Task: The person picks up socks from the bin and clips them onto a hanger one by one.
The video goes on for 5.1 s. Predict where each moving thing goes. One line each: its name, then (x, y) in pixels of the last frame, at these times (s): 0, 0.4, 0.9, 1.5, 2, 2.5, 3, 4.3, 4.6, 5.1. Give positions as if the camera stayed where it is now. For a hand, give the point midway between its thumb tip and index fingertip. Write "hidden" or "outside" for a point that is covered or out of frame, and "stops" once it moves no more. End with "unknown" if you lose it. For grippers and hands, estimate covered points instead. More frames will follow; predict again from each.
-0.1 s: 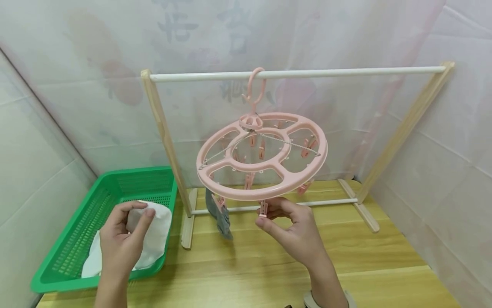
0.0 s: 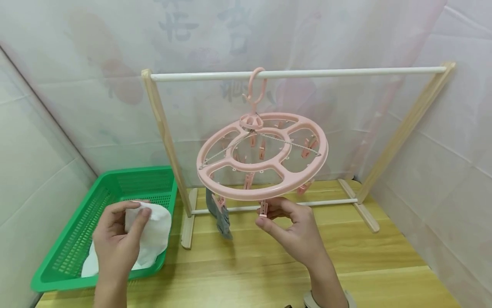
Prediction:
white sock: (153, 231) (157, 244) (165, 259) (172, 227) (209, 224) (235, 225) (239, 226) (254, 232) (258, 231) (262, 230)
left hand: (147, 210) (154, 217) (179, 273) (176, 222) (209, 215) (238, 216) (242, 216) (254, 226) (259, 226) (262, 224)
right hand: (266, 215) (265, 215) (265, 215) (267, 215) (269, 213) (272, 211) (277, 208) (284, 207) (281, 207) (277, 209)

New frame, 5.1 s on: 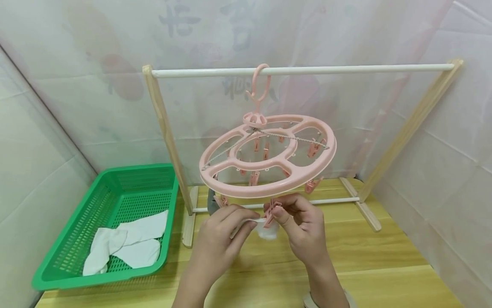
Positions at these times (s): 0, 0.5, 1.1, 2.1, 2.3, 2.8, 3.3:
white sock: (266, 230) (266, 230) (266, 231) (262, 246) stops
left hand: (265, 223) (267, 222) (267, 223) (266, 223) (274, 220) (281, 209) (272, 206)
right hand: (281, 209) (279, 209) (277, 208) (265, 215) (263, 216) (263, 216) (270, 214)

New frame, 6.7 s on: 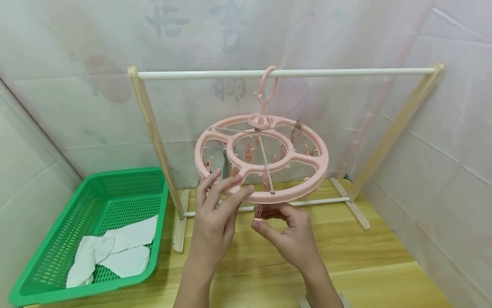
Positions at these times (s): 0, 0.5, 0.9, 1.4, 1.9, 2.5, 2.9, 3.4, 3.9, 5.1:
white sock: (124, 260) (124, 260) (124, 260) (124, 260) (124, 260) (133, 264) (135, 266) (137, 255) (141, 247) (168, 223)
white sock: (126, 236) (126, 236) (126, 236) (126, 236) (126, 236) (113, 248) (112, 248) (111, 251) (124, 258) (117, 255)
left hand: (254, 195) (226, 197) (160, 203) (153, 217) (157, 235) (154, 248) (156, 239) (141, 226) (129, 201) (135, 190)

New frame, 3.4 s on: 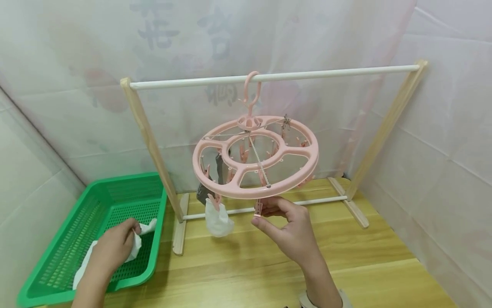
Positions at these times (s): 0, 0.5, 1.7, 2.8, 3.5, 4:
white sock: (127, 248) (123, 235) (145, 211) (141, 251) (161, 224) (193, 248)
white sock: (108, 250) (117, 253) (113, 253) stops
left hand: (143, 232) (129, 207) (133, 196) (158, 238) (166, 219) (204, 216)

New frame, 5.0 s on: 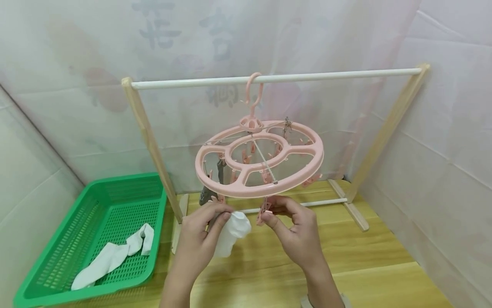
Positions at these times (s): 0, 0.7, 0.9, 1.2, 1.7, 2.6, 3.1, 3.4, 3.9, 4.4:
white sock: (232, 232) (239, 230) (240, 230) (244, 230) (251, 228) (254, 230) (254, 230) (255, 228) (244, 238) (250, 239)
left hand: (238, 214) (245, 216) (246, 217) (251, 218) (256, 220) (261, 223) (261, 221) (263, 222) (261, 220) (261, 214)

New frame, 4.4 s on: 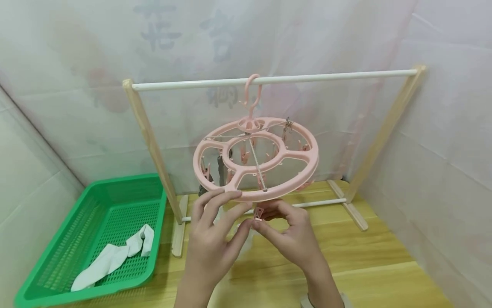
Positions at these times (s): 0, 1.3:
right hand: (263, 218) (300, 185)

